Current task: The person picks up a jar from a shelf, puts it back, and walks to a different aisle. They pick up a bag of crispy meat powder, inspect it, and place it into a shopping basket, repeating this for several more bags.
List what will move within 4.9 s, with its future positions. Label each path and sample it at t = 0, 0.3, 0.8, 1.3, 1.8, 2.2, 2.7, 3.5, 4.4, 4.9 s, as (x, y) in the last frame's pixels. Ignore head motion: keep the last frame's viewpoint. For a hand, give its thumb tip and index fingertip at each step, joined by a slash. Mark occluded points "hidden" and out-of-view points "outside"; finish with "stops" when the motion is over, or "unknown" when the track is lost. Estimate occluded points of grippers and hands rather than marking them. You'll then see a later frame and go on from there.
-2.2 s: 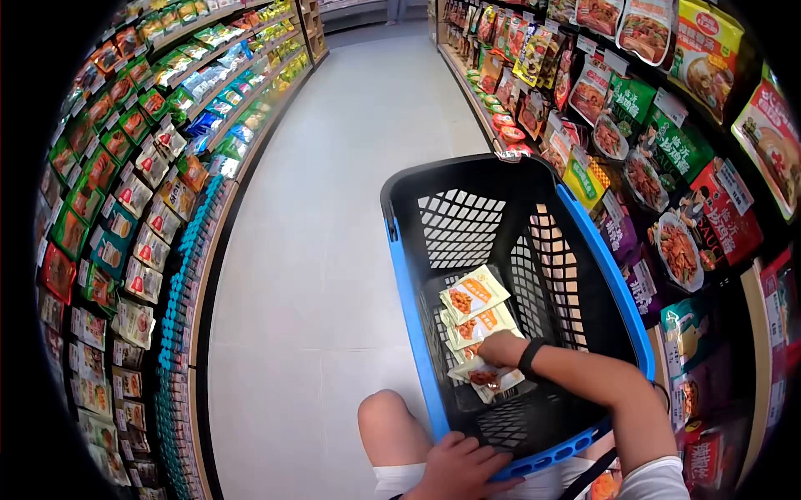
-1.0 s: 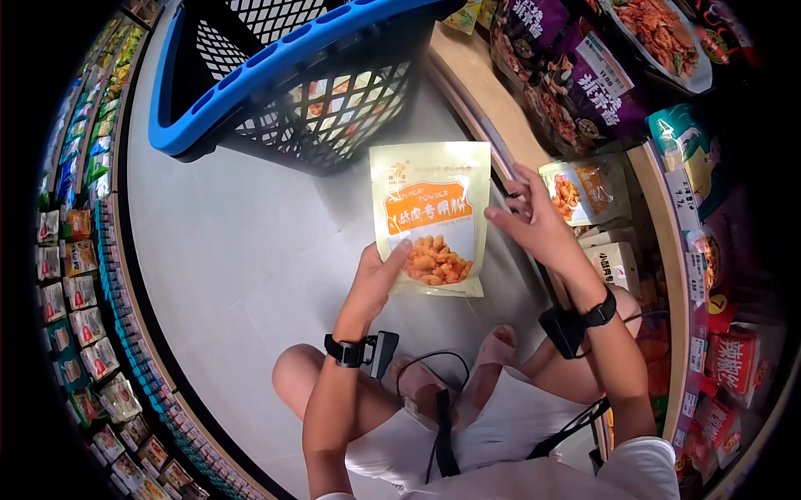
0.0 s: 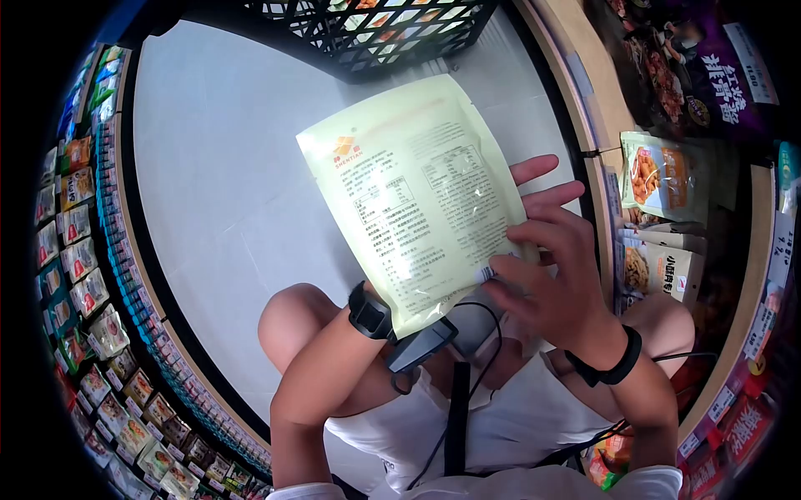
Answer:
pale yellow crispy meat powder bag: (413, 200) (429, 192) (660, 198) (659, 168) (676, 171) (670, 162) (670, 162) (664, 169) (649, 174) (649, 174)
pale yellow crispy meat powder bag: (352, 50) (352, 50) (352, 50) (352, 50) (352, 50) (352, 50) (352, 50) (352, 50) (352, 50) (410, 84)
black shopping basket with blue rim: (338, 27) (338, 27) (338, 27) (338, 27) (338, 27) (338, 27) (338, 27) (338, 27) outside (419, 170)
left hand: (444, 147)/(546, 161) (457, 171)/(496, 183) (614, 197)/(616, 158) (654, 180)/(637, 166) (652, 189)/(642, 157) (648, 192)/(653, 156) (646, 192)/(652, 160) (636, 221)/(637, 209) (613, 467)/(472, 499) outside
right hand: (504, 284)/(501, 260) (508, 312)/(510, 236) (670, 218)/(664, 204) (669, 204)/(656, 194) (666, 191)/(652, 180) (668, 193)/(664, 187) (676, 191)/(672, 186) (653, 158)/(644, 150) unknown

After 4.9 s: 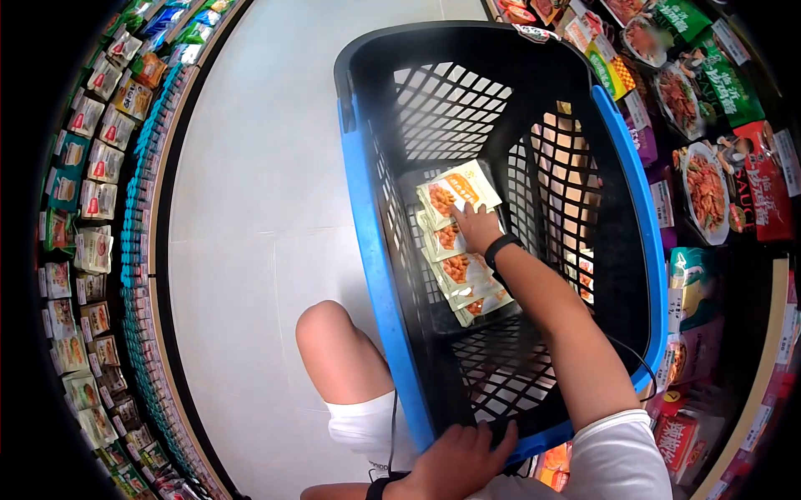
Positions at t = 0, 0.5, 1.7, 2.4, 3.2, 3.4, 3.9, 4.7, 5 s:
pale yellow crispy meat powder bag: (459, 192) (463, 189) (506, 259) (534, 344) hidden hidden hidden hidden hidden
black shopping basket with blue rim: (494, 237) (489, 210) (518, 87) stops
left hand: (498, 458)/(507, 431) (492, 437)/(508, 402) (489, 285)/(493, 282) (513, 352)/(515, 355) unknown
right hand: (466, 241)/(454, 206) (448, 228)/(445, 214) (529, 286)/(534, 272) (558, 350)/(540, 349) unknown

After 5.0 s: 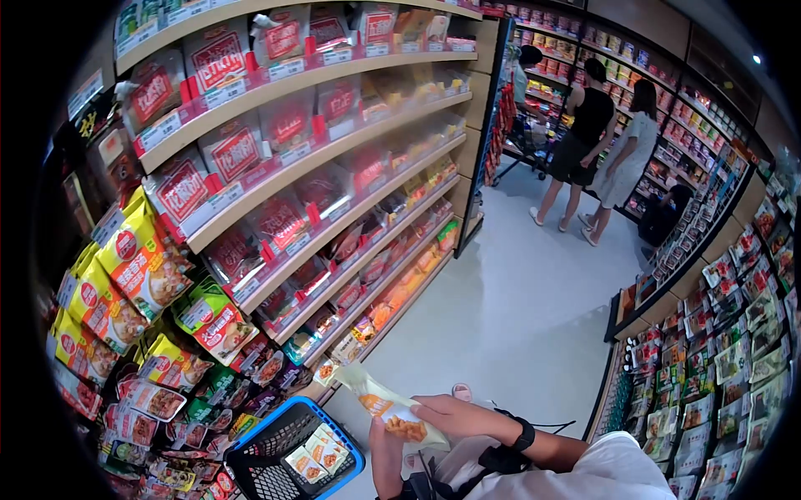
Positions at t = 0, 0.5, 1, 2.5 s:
pale yellow crispy meat powder bag: (389, 407) (343, 432) (325, 400) hidden
left hand: (374, 418)/(386, 403) (345, 448)/(326, 436) (332, 414)/(323, 410) (338, 388)/(338, 387)
right hand: (412, 411)/(403, 407) (349, 415)/(349, 408) (330, 382)/(330, 382) (318, 374)/(318, 374)

